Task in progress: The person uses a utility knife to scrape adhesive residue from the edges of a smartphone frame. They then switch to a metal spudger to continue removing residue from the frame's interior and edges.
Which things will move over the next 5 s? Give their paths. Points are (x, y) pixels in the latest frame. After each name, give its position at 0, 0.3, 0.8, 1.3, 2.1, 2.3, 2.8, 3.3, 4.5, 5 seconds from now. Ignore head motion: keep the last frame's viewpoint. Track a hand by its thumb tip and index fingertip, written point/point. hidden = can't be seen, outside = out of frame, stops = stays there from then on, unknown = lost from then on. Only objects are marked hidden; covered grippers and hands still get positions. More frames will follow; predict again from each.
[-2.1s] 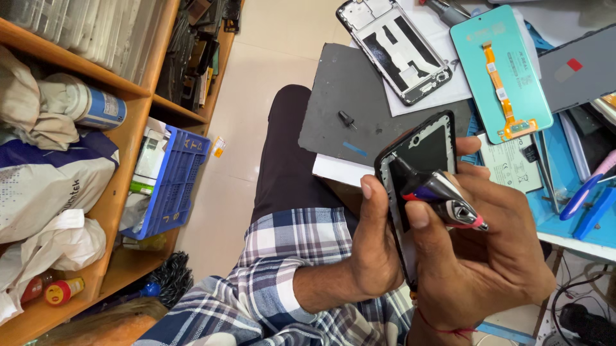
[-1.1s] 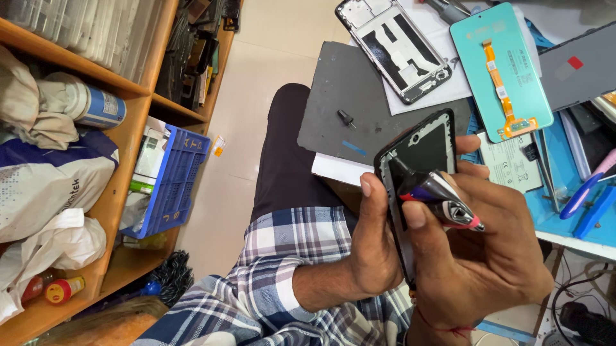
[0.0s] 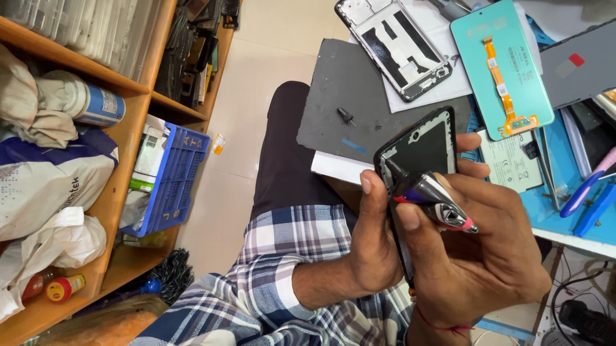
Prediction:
black-edged smartphone frame with handwriting: (429, 165) (429, 166) (429, 168) (428, 171) (437, 192) (437, 192) (435, 192) (438, 194) (434, 183) (435, 180)
rolled-up glue tube with black nozzle and pink band: (430, 194) (430, 195) (429, 198) (435, 200) (433, 177) (435, 177) (432, 180) (434, 186) (434, 202) (434, 206)
left hand: (360, 173)/(461, 177) (359, 173)/(460, 190) (357, 172)/(459, 179) (350, 166)/(462, 168) (366, 156)/(442, 195) (366, 155)/(444, 195) (365, 155)/(443, 191) (366, 157)/(444, 203) (367, 145)/(472, 139) (366, 144)/(466, 135)
right hand: (406, 198)/(437, 192) (406, 197)/(437, 191) (406, 203)/(440, 192) (410, 209)/(447, 195) (410, 180)/(447, 164) (413, 181)/(444, 168) (410, 185)/(444, 167) (414, 191)/(448, 176) (413, 203)/(443, 193) (413, 210)/(445, 199)

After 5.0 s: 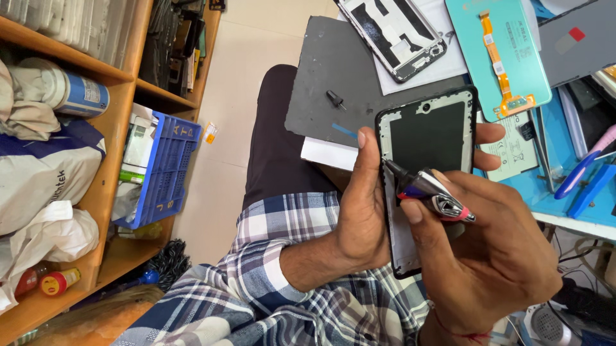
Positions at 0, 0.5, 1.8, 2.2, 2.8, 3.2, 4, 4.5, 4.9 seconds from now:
black-edged smartphone frame with handwriting: (430, 163) (429, 168) (426, 173) (424, 171) (418, 164) (416, 162) (413, 146) (411, 133) (408, 126)
rolled-up glue tube with black nozzle and pink band: (429, 190) (427, 198) (427, 216) (425, 221) (420, 227) (418, 230) (416, 234) (415, 236) (413, 238)
left hand: (358, 128)/(461, 116) (355, 128)/(457, 120) (355, 118)/(456, 128) (356, 116)/(454, 124) (349, 110)/(449, 114) (346, 107)/(446, 110) (344, 89)/(448, 81) (340, 75)/(446, 66) (338, 68)/(443, 54)
right hand: (409, 195)/(441, 182) (407, 202)/(442, 184) (408, 221)/(442, 203) (409, 225)/(443, 209) (404, 230)/(438, 215) (404, 237)/(438, 222) (403, 236)/(434, 223) (403, 242)/(434, 227) (403, 241)/(429, 229)

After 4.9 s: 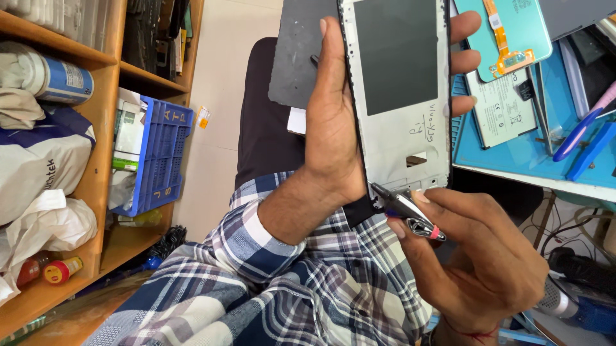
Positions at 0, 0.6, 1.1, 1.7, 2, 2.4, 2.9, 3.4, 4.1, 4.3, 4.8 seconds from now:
black-edged smartphone frame with handwriting: (400, 90) (397, 78) (413, 85) (436, 102) (404, 82) (400, 97) (410, 118) (415, 117) (417, 113) (422, 111) (418, 93)
rolled-up glue tube with black nozzle and pink band: (407, 210) (400, 218) (397, 219) (388, 218) (474, 241) (575, 260) (566, 262) (564, 265) (567, 261) (554, 222) (605, 151)
left hand: (322, 27)/(436, 7) (317, 10)/outside (353, 12)/(460, 1) (394, 23)/(496, 37) outside (341, 9)/(446, 5) (366, 30)/(460, 30) (367, 30)/(463, 31) (361, 26)/(466, 27) (359, 21)/(471, 31) (305, 79)/(422, 17)
right hand: (397, 213)/(423, 199) (390, 221)/(417, 206) (388, 226)/(411, 207) (391, 238)/(397, 209) (454, 262)/(458, 219) (596, 245)/(566, 243) (580, 250)/(558, 244) (577, 253)/(553, 245) (587, 254)/(553, 245) (555, 237)/(524, 198) (601, 189)/(590, 143)

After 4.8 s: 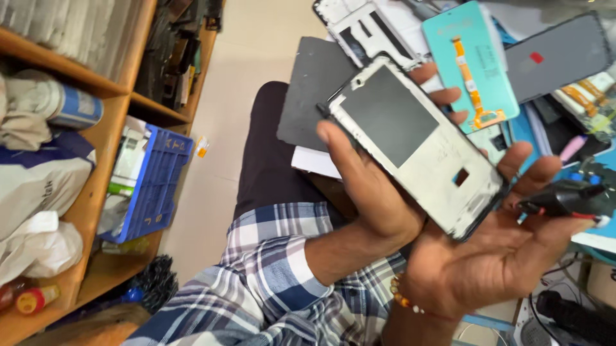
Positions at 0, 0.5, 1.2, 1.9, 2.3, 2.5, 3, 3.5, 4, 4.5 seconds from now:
black-edged smartphone frame with handwriting: (414, 144) (471, 220) (409, 213) (390, 195) stops
rolled-up glue tube with black nozzle and pink band: (570, 202) outside (569, 124) (434, 178) (435, 173) (437, 173) (437, 173) (433, 176) (431, 178) (427, 181)
left hand: (316, 127)/(417, 83) (300, 153)/(409, 136) (355, 138)/(451, 167) (331, 173)/(421, 148) (335, 174)/(417, 152) (336, 177)/(416, 146) (336, 172)/(421, 155) stops
right hand: (569, 234)/(558, 194) outside (598, 129)/(564, 120) (415, 186)/(442, 175) (417, 182)/(443, 172) (419, 181)/(442, 175) (420, 182)/(445, 179) (416, 185)/(441, 180) (411, 186)/(439, 182) (408, 187)/(436, 182)

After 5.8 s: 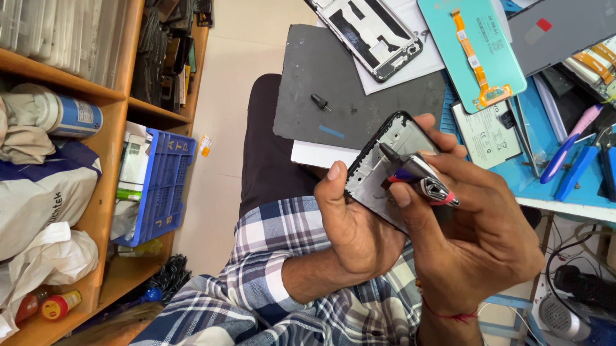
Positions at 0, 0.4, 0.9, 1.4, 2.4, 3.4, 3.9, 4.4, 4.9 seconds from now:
black-edged smartphone frame with handwriting: hidden (403, 178) (405, 175) (405, 175) (410, 166) stops
rolled-up glue tube with black nozzle and pink band: (420, 175) (417, 176) (413, 179) (409, 182) (399, 188) (385, 195) (384, 196) (383, 197) (380, 200)
right hand: (401, 179)/(429, 175) (397, 180)/(425, 181) (395, 180)/(421, 184) (391, 186)/(421, 182) (381, 192)/(413, 184) (372, 200)/(403, 190) (368, 202)/(400, 193) (368, 202)/(399, 192) (363, 205)/(396, 193)

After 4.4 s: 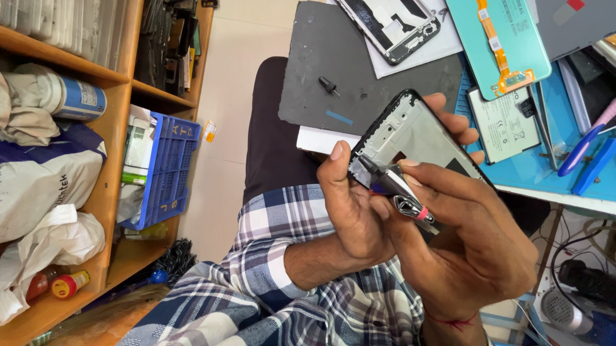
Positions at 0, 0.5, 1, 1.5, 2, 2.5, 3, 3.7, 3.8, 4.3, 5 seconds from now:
black-edged smartphone frame with handwriting: (424, 156) (425, 156) (421, 157) (420, 156) (418, 157) (420, 157) (421, 157) (425, 159) (427, 160) (437, 165) (442, 170)
rolled-up glue tube with black nozzle and pink band: (396, 187) (392, 191) (383, 191) (387, 188) (381, 192) (383, 193) (383, 193) (392, 194) (395, 194) (409, 195) (419, 203)
left hand: (333, 140)/(432, 121) (333, 138)/(431, 120) (327, 138)/(427, 118) (322, 137)/(424, 122) (324, 137)/(424, 123) (322, 137)/(423, 122) (316, 132)/(426, 122) (327, 130)/(432, 128) (329, 129)/(434, 130) (333, 130)/(445, 136) (337, 126)/(460, 141)
right hand: (380, 193)/(413, 183) (373, 196)/(410, 184) (374, 196)/(401, 187) (370, 195)/(405, 182) (369, 196)/(401, 187) (369, 198)/(401, 188) (370, 197)/(403, 187) (384, 200)/(414, 182) (387, 201)/(415, 182) (409, 204)/(432, 181) (419, 211)/(439, 184)

